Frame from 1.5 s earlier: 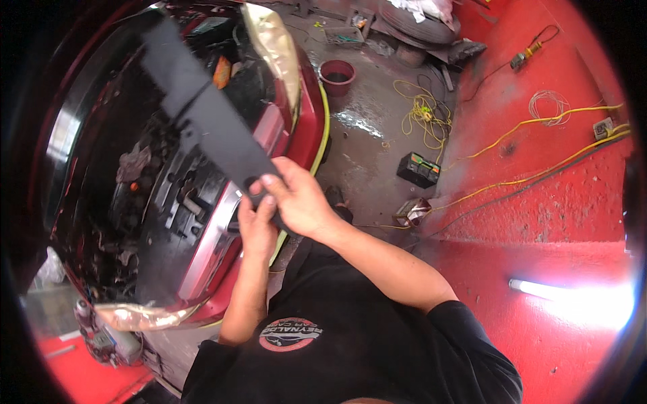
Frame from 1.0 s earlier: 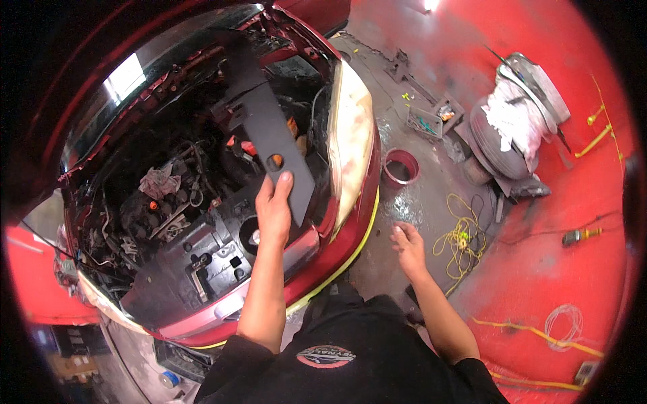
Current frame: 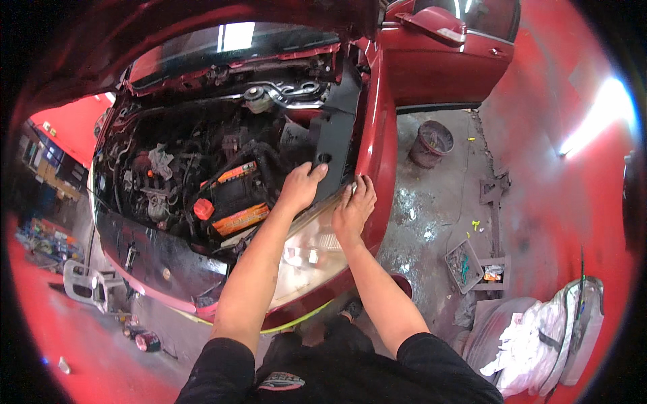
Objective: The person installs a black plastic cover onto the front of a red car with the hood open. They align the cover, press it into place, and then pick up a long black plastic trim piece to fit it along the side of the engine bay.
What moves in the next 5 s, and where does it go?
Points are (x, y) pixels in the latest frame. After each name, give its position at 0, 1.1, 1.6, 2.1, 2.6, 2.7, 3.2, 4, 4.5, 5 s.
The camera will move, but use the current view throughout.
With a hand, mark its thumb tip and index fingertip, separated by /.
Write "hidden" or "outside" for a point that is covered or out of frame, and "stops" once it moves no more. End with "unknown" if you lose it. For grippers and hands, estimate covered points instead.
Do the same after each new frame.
long black plastic trim cover: (337, 126) (315, 120) (331, 114) (345, 121) (344, 126) (344, 126) (341, 129) (340, 127) (342, 121) (337, 96)
left hand: (325, 165)/(314, 175) (312, 156)/(306, 162) (327, 147)/(319, 148) (339, 156)/(322, 148) (334, 160)/(324, 150) (334, 157)/(325, 148) (341, 156)/(317, 138) (347, 160)/(321, 137) (344, 164)/(323, 136) (336, 134)/(317, 118)
right hand: (349, 187)/(360, 175) (362, 189)/(368, 179) (357, 191)/(363, 181) (356, 194)/(363, 182) (358, 194)/(364, 182) (359, 193)/(364, 182) (355, 195)/(360, 184) (351, 197)/(357, 185) (354, 200)/(358, 186) (358, 197)/(359, 187)

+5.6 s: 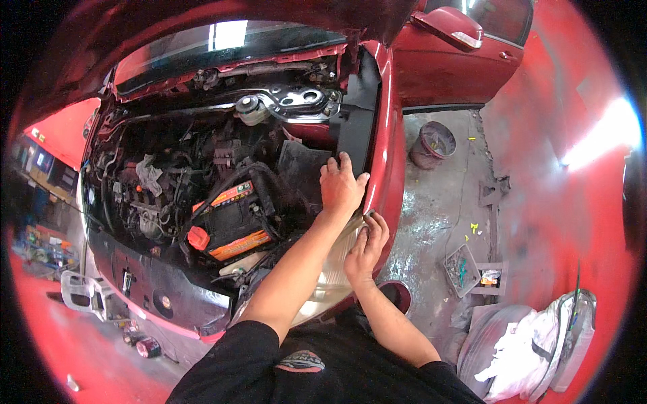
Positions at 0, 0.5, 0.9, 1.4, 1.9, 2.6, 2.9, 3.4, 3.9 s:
long black plastic trim cover: (356, 131) (354, 135) (357, 136) (361, 133) (362, 128) (358, 128) (354, 136) (355, 137) (349, 147)
left hand: (365, 176)/(342, 153) (356, 183)/(336, 169) (359, 185)/(339, 177) (356, 138)/(332, 119) (367, 149)/(351, 125) (366, 169)/(358, 137) (362, 172)/(354, 144) (353, 159)/(332, 127) (371, 105)/(363, 88)
right hand: (366, 230)/(367, 217) (365, 228)/(368, 216) (365, 227)/(368, 215) (367, 229)/(369, 217) (364, 229)/(367, 217) (361, 226)/(367, 214) (362, 228)/(367, 216) (361, 227)/(367, 214) (354, 236)/(363, 220)

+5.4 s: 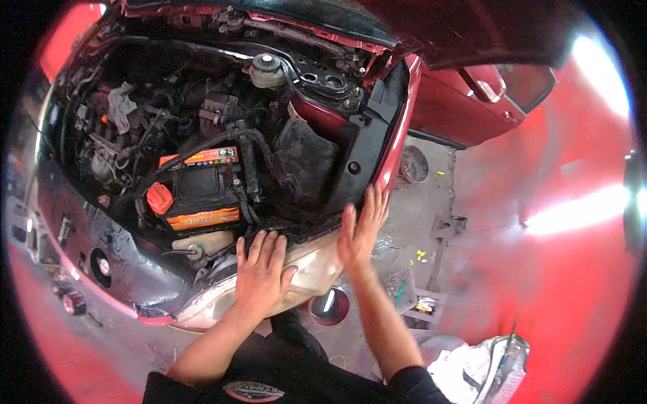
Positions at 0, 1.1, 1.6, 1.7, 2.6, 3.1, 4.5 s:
long black plastic trim cover: (366, 141) (408, 155) (408, 155) (402, 154) (376, 151) (369, 142) (364, 140)
left hand: (296, 268)/(284, 235) (312, 277)/(285, 250) (308, 276)/(283, 249) (308, 277)/(283, 248) (299, 269)/(276, 244) (293, 273)/(274, 243) (306, 184)/(291, 165)
right hand: (349, 206)/(371, 185) (424, 96)/(425, 92) (422, 91)/(423, 87) (422, 93)/(422, 90) (373, 101)/(381, 92) (361, 168)/(378, 145) (371, 142)/(379, 120)

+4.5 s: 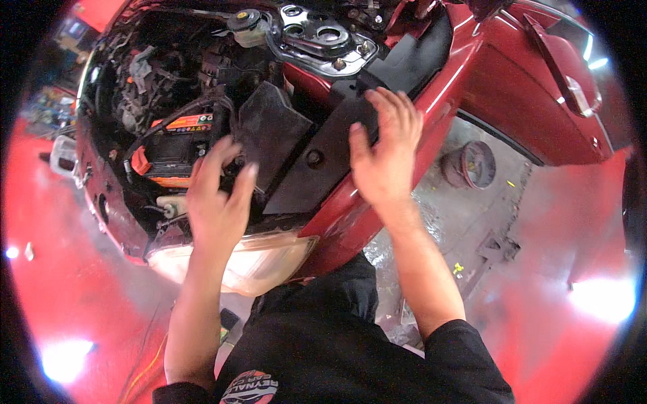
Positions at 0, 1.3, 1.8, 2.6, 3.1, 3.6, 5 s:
long black plastic trim cover: (346, 119) (359, 102) (357, 106) (362, 110) (378, 108) (364, 126) (361, 125)
left hand: (246, 171)/(229, 146) (343, 108)/(323, 116) (343, 114)/(325, 116) (352, 115)/(314, 97) (360, 136)/(331, 111) (312, 186)/(316, 131) (239, 198)/(236, 197)
right hand: (361, 123)/(376, 89) (377, 59)/(383, 40) (378, 59)/(377, 47) (339, 73)/(351, 40) (355, 68)/(371, 33) (379, 105)/(388, 48) (376, 108)/(377, 58)

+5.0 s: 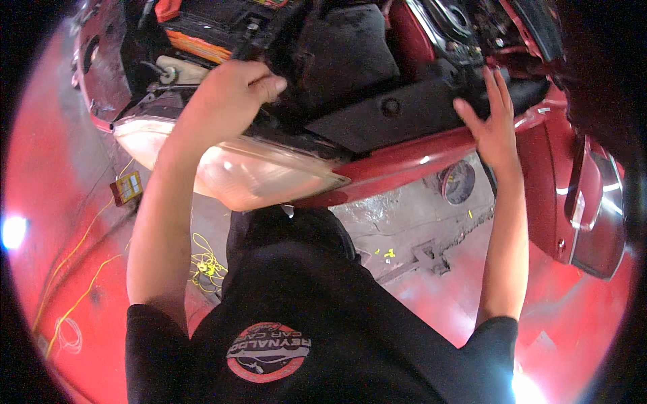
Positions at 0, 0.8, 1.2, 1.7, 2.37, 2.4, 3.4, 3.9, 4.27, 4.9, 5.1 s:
long black plastic trim cover: (425, 101) (393, 80) (424, 79) (419, 80) (436, 86) (443, 85) (461, 89) (452, 94) (443, 105) (466, 109) (464, 105)
left hand: (281, 95)/(272, 92) (245, 150)/(247, 120) (240, 151)/(245, 122) (250, 159)/(245, 127) (251, 149)/(246, 120) (250, 147)/(246, 119) (427, 82)/(429, 64) (427, 82)/(423, 67) (435, 90)/(414, 69) (442, 115)/(467, 87) (452, 111)/(474, 79)
right hand: (456, 102)/(483, 69) (363, 149)/(388, 104) (360, 157)/(380, 111) (328, 171)/(352, 128) (336, 137)/(349, 113) (349, 129)/(361, 106) (510, 134)/(511, 117) (459, 111)/(477, 90) (458, 105)/(477, 85) (473, 83)/(489, 69) (473, 85)/(480, 68)

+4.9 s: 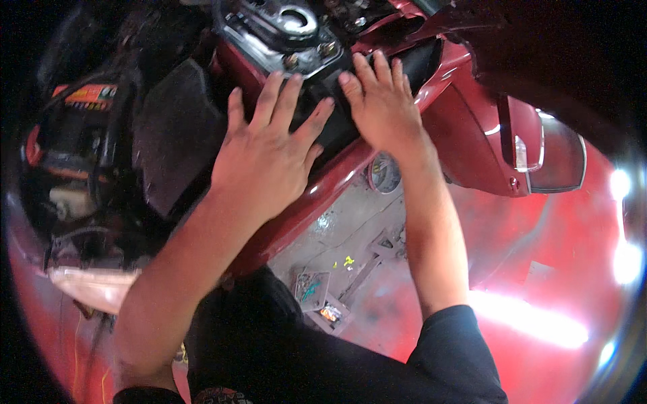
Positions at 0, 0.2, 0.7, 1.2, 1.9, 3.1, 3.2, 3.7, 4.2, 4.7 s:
long black plastic trim cover: (336, 126) (328, 128) (285, 146) (275, 152) (268, 152) (268, 152) (268, 152) hidden hidden hidden
left hand: (309, 148)/(326, 101) (314, 143)/(327, 91) (249, 200)/(242, 138) (116, 289)/(83, 263) (193, 356)/(176, 354) (136, 377)/(135, 376) (127, 367)/(127, 365) (82, 340)/(84, 339) (50, 300)/(53, 302) unknown
right hand: (341, 86)/(360, 58) (342, 89)/(347, 62) (325, 51)/(346, 34) (271, 167)/(323, 86) (295, 39)/(354, 24) (238, 112)/(299, 104) (200, 118)/(256, 104) unknown

